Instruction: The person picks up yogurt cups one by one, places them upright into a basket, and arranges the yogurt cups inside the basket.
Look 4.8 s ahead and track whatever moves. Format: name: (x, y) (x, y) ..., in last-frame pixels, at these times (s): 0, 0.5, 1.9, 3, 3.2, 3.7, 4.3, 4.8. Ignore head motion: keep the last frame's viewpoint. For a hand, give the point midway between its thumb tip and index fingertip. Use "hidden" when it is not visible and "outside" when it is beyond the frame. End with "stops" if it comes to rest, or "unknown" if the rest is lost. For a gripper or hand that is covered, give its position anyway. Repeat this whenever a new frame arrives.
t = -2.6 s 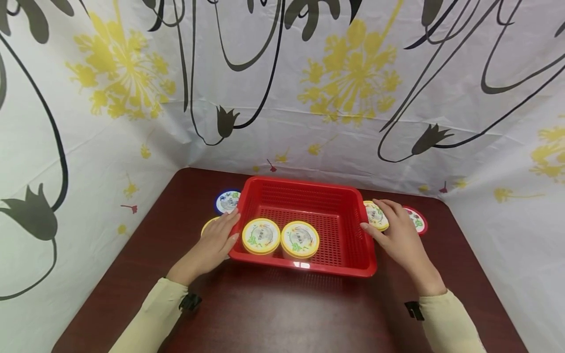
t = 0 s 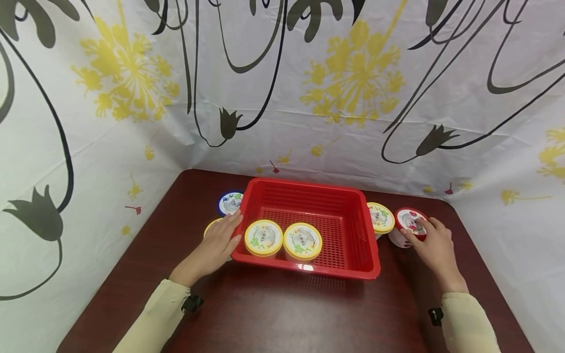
yogurt cup with red lid: (409, 226) (409, 226) (410, 224) (420, 226) (419, 225) (418, 222) (417, 211) (418, 213)
right hand: (416, 225) (414, 226) (424, 222) (432, 221) (431, 221) (431, 220) (429, 213) (428, 214)

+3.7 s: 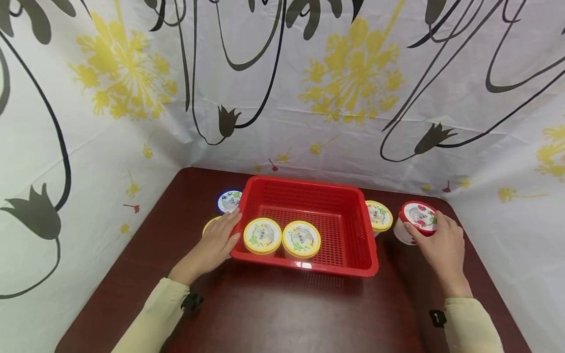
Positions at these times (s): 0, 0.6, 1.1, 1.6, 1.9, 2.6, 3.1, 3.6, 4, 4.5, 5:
yogurt cup with red lid: (417, 221) (416, 215) (415, 215) (411, 215) (407, 213) (394, 210) (383, 210) (366, 213) (361, 215) (354, 219) (347, 229)
right hand: (429, 218) (427, 211) (426, 212) (422, 212) (417, 211) (404, 209) (391, 209) (374, 213) (368, 216) (361, 221) (354, 229)

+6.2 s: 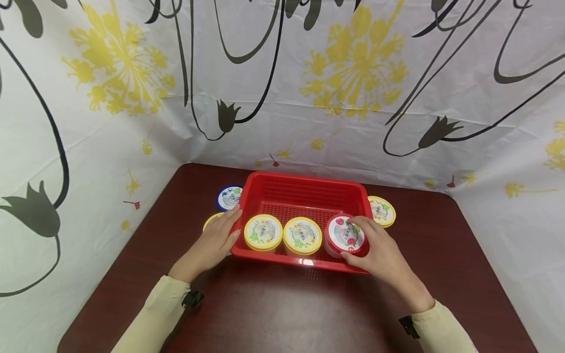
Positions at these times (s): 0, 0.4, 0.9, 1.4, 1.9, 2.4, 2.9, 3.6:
right hand: (351, 240) (350, 241) (349, 242) (348, 242) (348, 242) (349, 243) (348, 242) (366, 222)

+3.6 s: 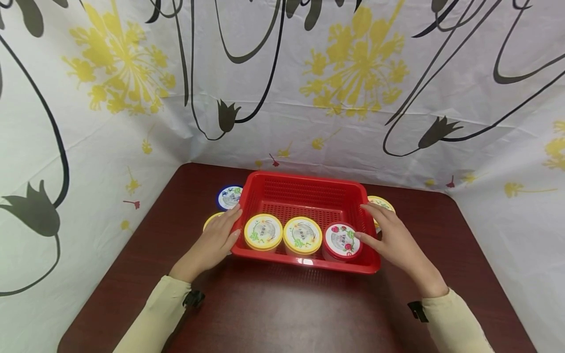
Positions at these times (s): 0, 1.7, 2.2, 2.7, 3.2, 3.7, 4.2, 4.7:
right hand: (366, 222) (388, 214) (388, 216) (388, 218) (387, 219) (386, 220) (386, 219) (385, 215)

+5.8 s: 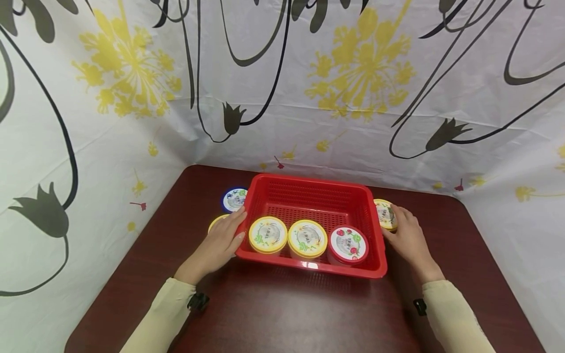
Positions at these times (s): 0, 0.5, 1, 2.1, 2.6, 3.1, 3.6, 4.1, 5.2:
yogurt cup with yellow lid: (384, 216) (386, 216) (390, 219) (397, 215) (399, 212) (399, 208) (401, 206) (402, 203) (387, 199)
right hand: (391, 217) (394, 217) (399, 218) (407, 214) (410, 212) (409, 207) (412, 205) (414, 201) (396, 198)

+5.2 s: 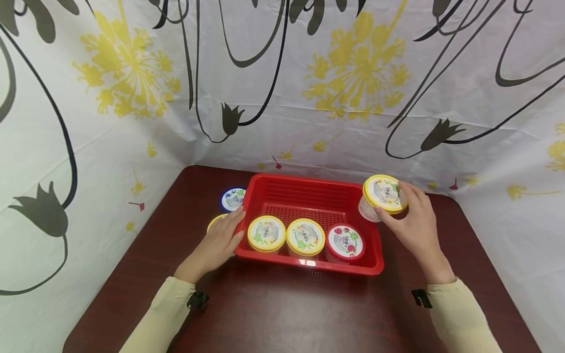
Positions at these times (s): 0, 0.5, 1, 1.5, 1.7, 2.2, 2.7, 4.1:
yogurt cup with yellow lid: (383, 197) (371, 195) (363, 196) (359, 199) (358, 200) (356, 201) (352, 204) (344, 209)
right hand: (392, 197) (382, 195) (374, 197) (369, 200) (368, 201) (365, 202) (361, 205) (353, 209)

